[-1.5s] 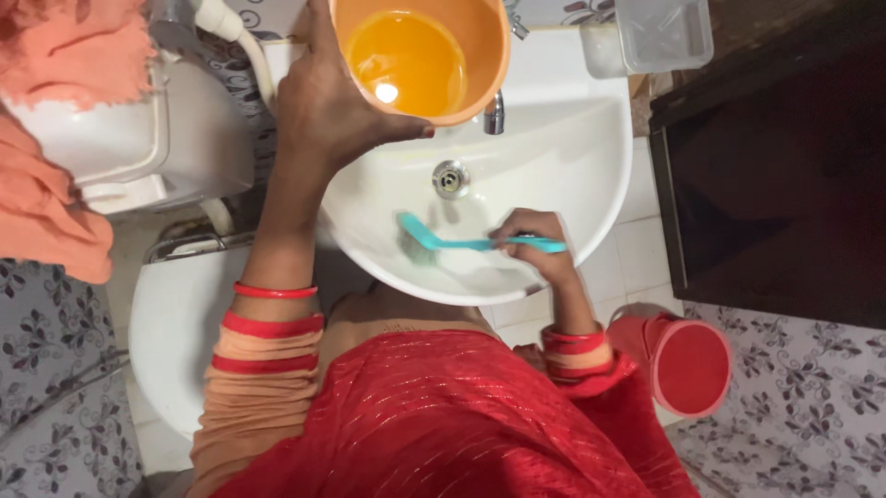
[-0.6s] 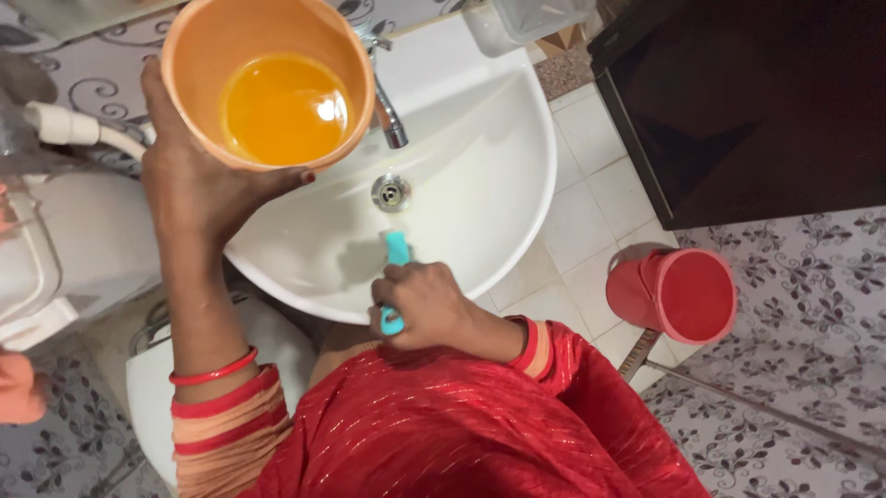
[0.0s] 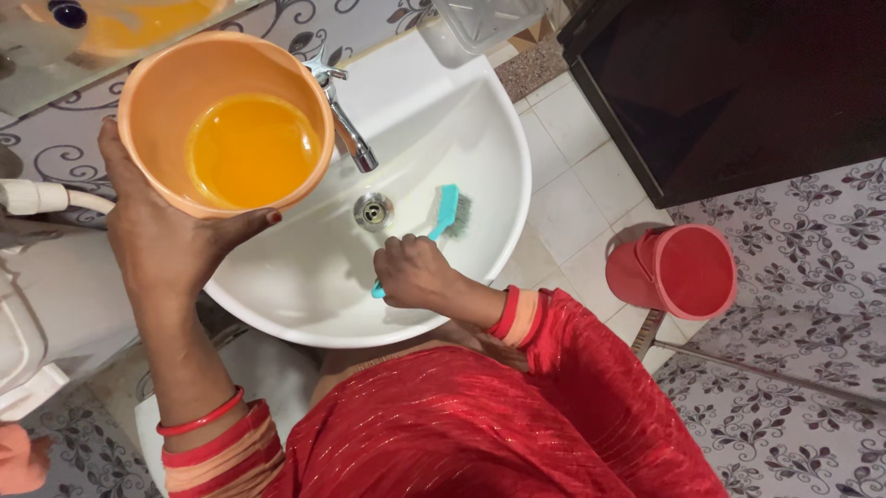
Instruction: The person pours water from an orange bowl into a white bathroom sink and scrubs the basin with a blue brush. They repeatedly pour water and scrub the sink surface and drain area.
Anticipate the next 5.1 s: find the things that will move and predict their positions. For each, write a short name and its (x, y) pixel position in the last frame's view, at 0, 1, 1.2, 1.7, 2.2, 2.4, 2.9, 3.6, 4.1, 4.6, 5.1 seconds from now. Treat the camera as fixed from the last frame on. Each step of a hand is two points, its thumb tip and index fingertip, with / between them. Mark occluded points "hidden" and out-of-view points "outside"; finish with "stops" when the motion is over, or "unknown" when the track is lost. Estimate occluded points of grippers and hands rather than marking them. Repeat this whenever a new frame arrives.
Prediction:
orange plastic bowl: (227, 125) (209, 131) (209, 125) (222, 119) (231, 108) (230, 109) (232, 114) (230, 109) (223, 109) (213, 121) (205, 126)
turquoise scrub brush: (426, 242) (416, 272) (436, 198) (452, 196) (463, 213) (458, 209) (457, 213) (437, 177) (411, 188) (324, 227) (330, 231)
left hand: (275, 210)/(126, 128) (271, 211)/(117, 145) (278, 201)/(112, 142) (294, 188)/(127, 147) (299, 182)/(133, 136) (301, 179)/(138, 138) (303, 183)/(131, 140) (303, 178)/(142, 133) (299, 181)/(135, 137) (298, 187)/(98, 152) (298, 187)/(82, 155)
right hand: (386, 295)/(387, 282) (414, 299)/(409, 282) (425, 257)/(424, 245) (470, 253)/(462, 241) (471, 263)/(458, 248) (475, 252)/(465, 234) (503, 238)/(482, 219) (481, 189)/(452, 174) (463, 196)/(429, 179) (411, 226)/(365, 212) (406, 231)/(366, 219)

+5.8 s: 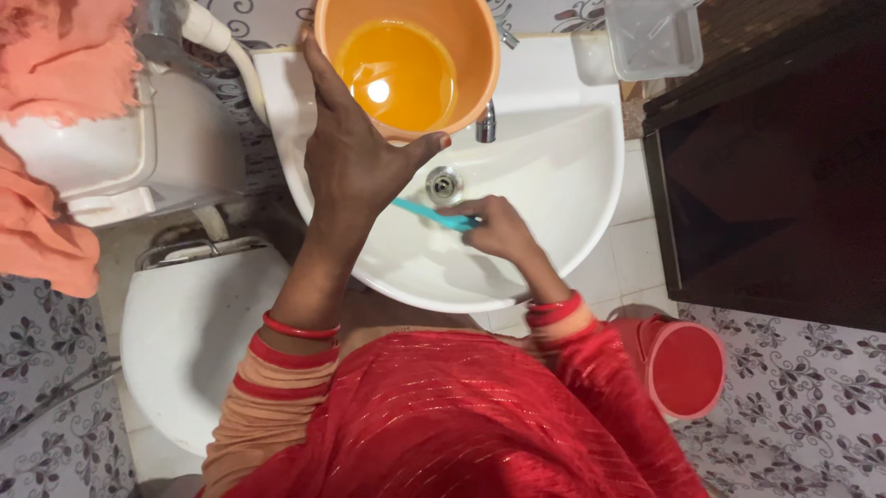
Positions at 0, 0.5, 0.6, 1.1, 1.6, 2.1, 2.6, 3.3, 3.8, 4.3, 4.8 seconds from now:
turquoise scrub brush: (411, 208) (415, 201) (473, 187) (420, 195) (416, 193) (417, 206) (399, 212) (464, 261) (449, 211) (467, 201) (480, 236)
right hand: (479, 240)/(449, 215) (466, 232)/(456, 207) (504, 218)/(496, 196) (465, 223)/(454, 199) (457, 218)/(447, 194) (464, 240)/(453, 218) (457, 246)/(446, 223) (504, 285)/(488, 262) (477, 254)/(470, 216) (471, 229)/(477, 204) (476, 261)/(486, 258)

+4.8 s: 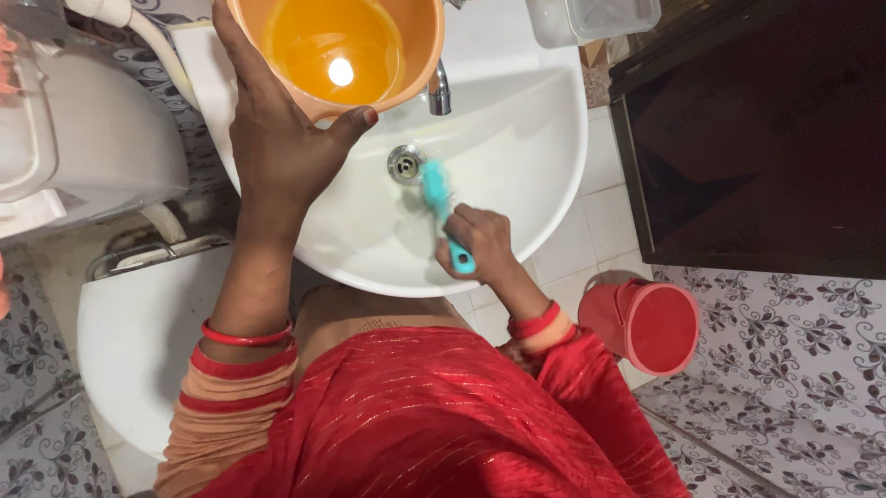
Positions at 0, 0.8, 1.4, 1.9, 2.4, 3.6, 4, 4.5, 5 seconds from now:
orange plastic bowl: (335, 39) (354, 26) (346, 19) (339, 21) (359, 19) hidden hidden hidden hidden
turquoise scrub brush: (446, 217) (481, 215) (447, 265) (498, 204) (529, 175) (537, 233) (516, 245) (538, 211) (529, 197)
left hand: (378, 113)/(219, 7) (368, 132)/(253, 25) (365, 127)/(234, 19) (364, 111)/(216, 7) (322, 25)/outside unknown
right hand: (443, 243)/(453, 239) (424, 248)/(440, 246) (422, 270)/(433, 255) (463, 243)/(472, 233) (512, 215)/(517, 204) (558, 241)/(552, 233) (550, 248)/(542, 238) (555, 221)/(545, 212) (516, 241)/(526, 235)

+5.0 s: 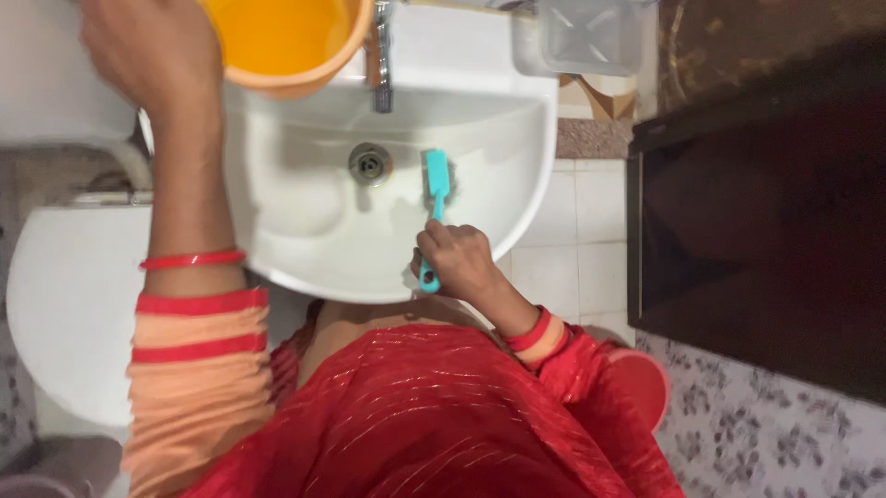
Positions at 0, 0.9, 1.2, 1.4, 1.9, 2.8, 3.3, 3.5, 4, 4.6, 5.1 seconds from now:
orange plastic bowl: hidden outside outside (236, 2) outside (288, 19) outside outside (272, 7) stops
turquoise scrub brush: (436, 221) (371, 250) (406, 211) (363, 248) (402, 219) (419, 237) (383, 254) (390, 245) (392, 242) (379, 271) (394, 234)
right hand: (415, 264)/(426, 259) (346, 267)/(356, 262) (361, 252)/(369, 244) (355, 263)/(366, 255) (389, 256)/(395, 245) (421, 256)/(424, 246) (404, 270)/(402, 258) (400, 259)/(398, 245) (402, 265)/(402, 255) (400, 285)/(392, 271) (400, 270)/(400, 256)

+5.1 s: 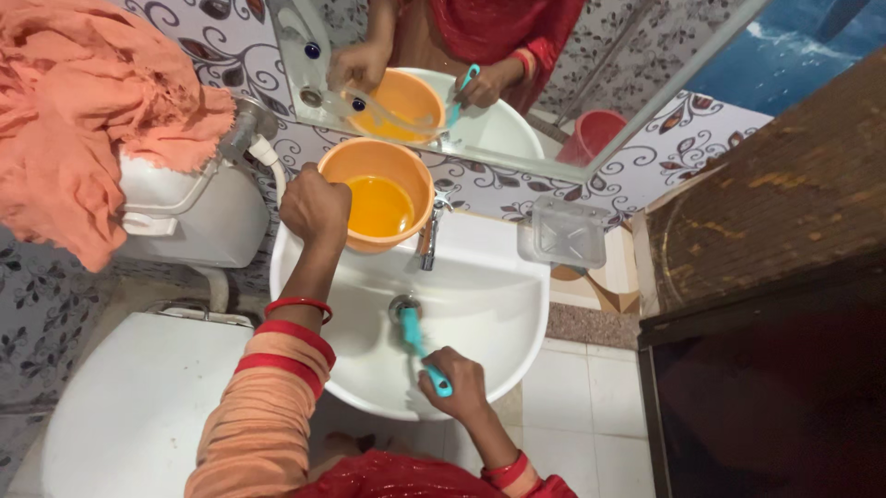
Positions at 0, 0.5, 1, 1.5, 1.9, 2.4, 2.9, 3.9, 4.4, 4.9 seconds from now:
turquoise scrub brush: (422, 353) (400, 378) (389, 366) (398, 347) (396, 348) (374, 373) (397, 348) (373, 368) (397, 348) (410, 348)
right hand: (422, 384)/(424, 373) (409, 387)/(410, 376) (404, 380)/(404, 369) (394, 376)/(398, 365) (391, 374)/(395, 364) (385, 385)/(387, 375) (394, 374)/(399, 365) (370, 377)/(383, 365) (387, 371)/(398, 364) (402, 371)/(409, 361)

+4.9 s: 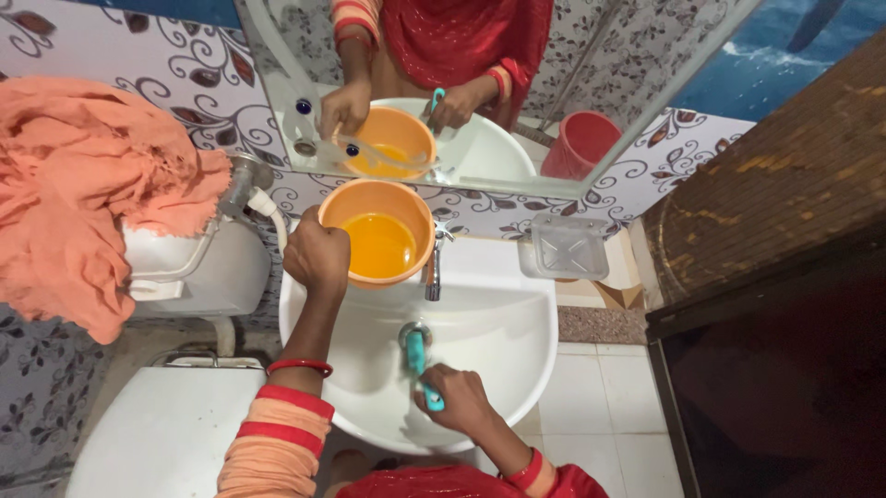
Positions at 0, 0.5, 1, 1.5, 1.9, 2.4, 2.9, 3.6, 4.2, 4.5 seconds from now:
turquoise scrub brush: (422, 373) (416, 389) (433, 365) (421, 391) (414, 394) (431, 367) (423, 394) (422, 394) (433, 382) (430, 380)
right hand: (417, 398)/(422, 387) (424, 404)/(426, 391) (433, 398)/(435, 387) (425, 404)/(426, 392) (426, 409)/(424, 396) (432, 395)/(434, 384) (431, 409)/(432, 396) stops

